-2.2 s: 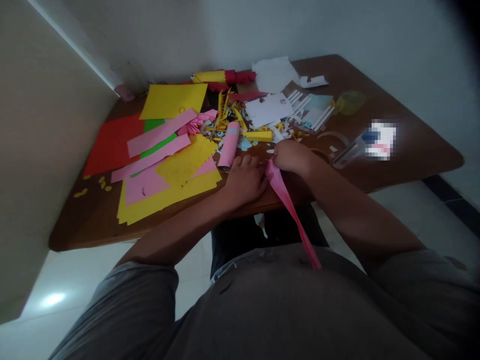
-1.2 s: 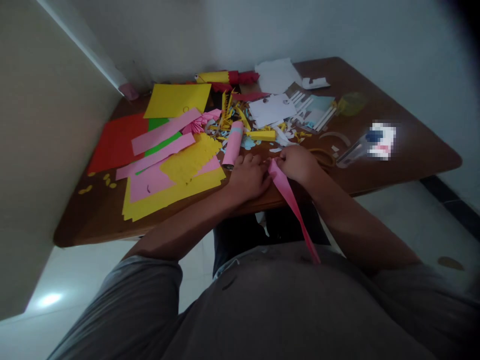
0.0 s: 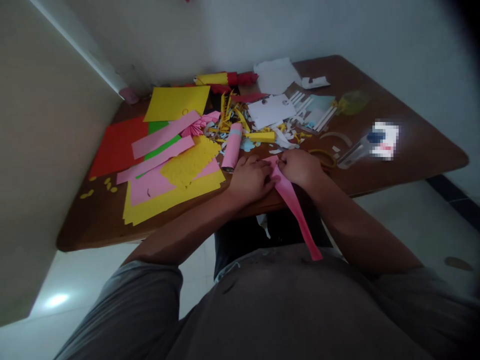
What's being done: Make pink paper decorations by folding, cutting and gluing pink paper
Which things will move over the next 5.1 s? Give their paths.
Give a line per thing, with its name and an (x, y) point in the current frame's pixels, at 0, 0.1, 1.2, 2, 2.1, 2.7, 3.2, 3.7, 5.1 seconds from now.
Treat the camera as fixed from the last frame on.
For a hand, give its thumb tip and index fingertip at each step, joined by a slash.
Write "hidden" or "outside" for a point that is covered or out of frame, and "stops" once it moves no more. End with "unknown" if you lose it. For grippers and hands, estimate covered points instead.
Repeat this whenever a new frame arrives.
long pink paper strip: (291, 199) (292, 199) (287, 198) (285, 195) (285, 196) (283, 194) (282, 192) (285, 191) (285, 185)
left hand: (277, 179)/(271, 175) (277, 180)/(272, 174) (273, 177)/(268, 167) (270, 174)/(267, 164) (270, 174)/(267, 163) (272, 177)/(267, 163) (272, 177)/(267, 163) (273, 176)/(269, 170) (277, 181)/(274, 169)
right hand: (281, 162)/(282, 167) (282, 162)/(281, 167) (275, 158)/(278, 162) (273, 156)/(274, 159) (273, 156)/(274, 160) (273, 158)/(277, 167) (274, 158)/(279, 167) (276, 159)/(279, 165) (277, 161)/(283, 170)

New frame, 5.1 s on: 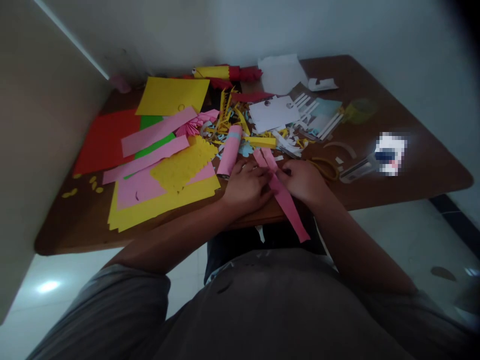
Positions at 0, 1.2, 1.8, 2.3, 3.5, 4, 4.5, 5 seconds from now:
long pink paper strip: (283, 196) (285, 196) (284, 195) (286, 193) (286, 190) (286, 189) (286, 187) (286, 186)
long pink paper strip: (262, 163) (264, 165) (266, 167) (268, 170) stops
left hand: (275, 191)/(273, 178) (275, 191)/(271, 183) (276, 191)/(275, 192) (275, 193)/(275, 193) (279, 192)/(275, 186) (280, 196)/(277, 196) (283, 201)/(276, 192) (282, 199)/(275, 191)
right hand: (277, 170)/(282, 179) (280, 173)/(283, 182) (282, 178)/(286, 186) (284, 180)/(289, 189) (285, 183)/(292, 193) (286, 183)/(292, 192) (287, 184)/(292, 194) (287, 187)/(294, 196)

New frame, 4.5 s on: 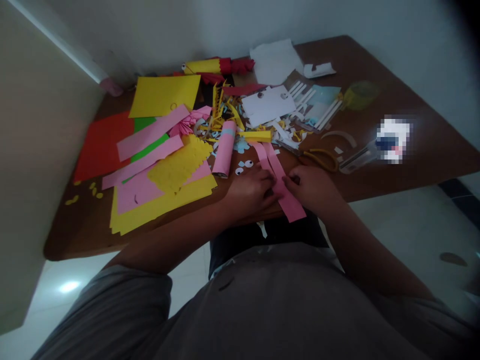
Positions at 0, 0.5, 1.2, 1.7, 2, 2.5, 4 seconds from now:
long pink paper strip: (283, 182) (283, 180) (284, 179) (284, 175) (283, 175) (285, 175) (295, 174)
right hand: (285, 179)/(291, 188) (285, 182)/(292, 190) (288, 185)/(295, 193) (289, 187)/(295, 194) (290, 187)/(295, 195) (292, 192)/(296, 199) (303, 203)/(310, 211)

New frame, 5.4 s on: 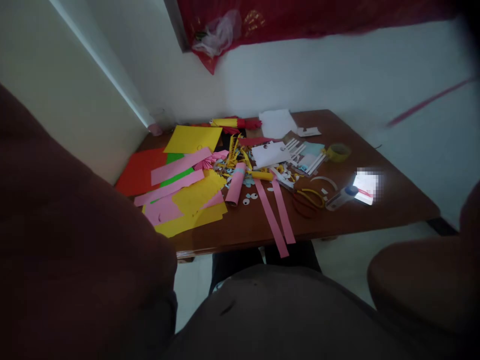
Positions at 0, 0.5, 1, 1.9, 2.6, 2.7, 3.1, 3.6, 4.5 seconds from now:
long pink paper strip: (283, 211) (283, 211) (283, 211) (274, 206) (270, 208) (270, 208) (270, 208) (270, 208) (287, 235)
long pink paper strip: (271, 217) (271, 217) (271, 217) (267, 209) (269, 217) (269, 216) (268, 215) (269, 214) (273, 236)

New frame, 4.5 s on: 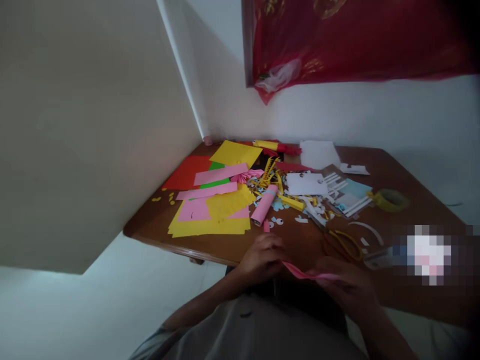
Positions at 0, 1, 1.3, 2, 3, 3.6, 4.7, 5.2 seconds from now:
long pink paper strip: (311, 276) (297, 209) (305, 208) (281, 251) (299, 235) (289, 215) (287, 206) (287, 207)
long pink paper strip: (295, 271) (221, 194) (219, 193) (208, 193) stops
left hand: (287, 264)/(289, 262) (219, 200)/(216, 200) (210, 194)/(209, 193) (273, 240)/(283, 234) (275, 234)/(274, 233) (279, 224)/(281, 227) (278, 200)/(284, 194) (282, 203)/(293, 197)
right hand: (317, 280)/(308, 279) (329, 207)/(331, 212) (341, 200)/(344, 206) (311, 254)/(285, 250) (326, 235)/(321, 240) (312, 229)/(311, 223) (291, 201)/(289, 198) (289, 205)/(289, 212)

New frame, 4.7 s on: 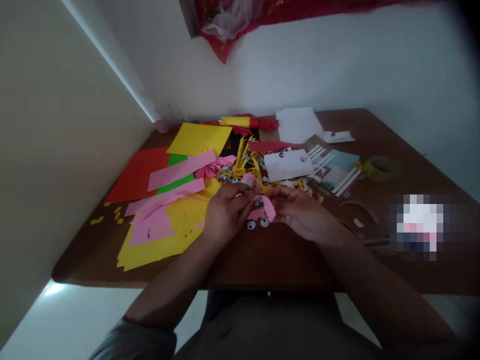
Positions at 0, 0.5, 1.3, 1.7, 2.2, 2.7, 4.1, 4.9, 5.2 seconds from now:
long pink paper strip: (266, 204) (265, 208) (268, 227) (266, 233) (265, 231) (263, 221) hidden (308, 216) (305, 207)
pink paper tube with blue band: (247, 183) (247, 183) (247, 183) (247, 183) (247, 183) (247, 183) (244, 200) (265, 210) (267, 212)
left hand: (254, 201)/(260, 191) (258, 206)/(272, 195) unknown
right hand: (270, 203)/(267, 197) (266, 211)/(269, 216) (264, 204)/(279, 209) (268, 200)/(271, 201) (269, 199)/(272, 198) (272, 194)/(276, 190) unknown

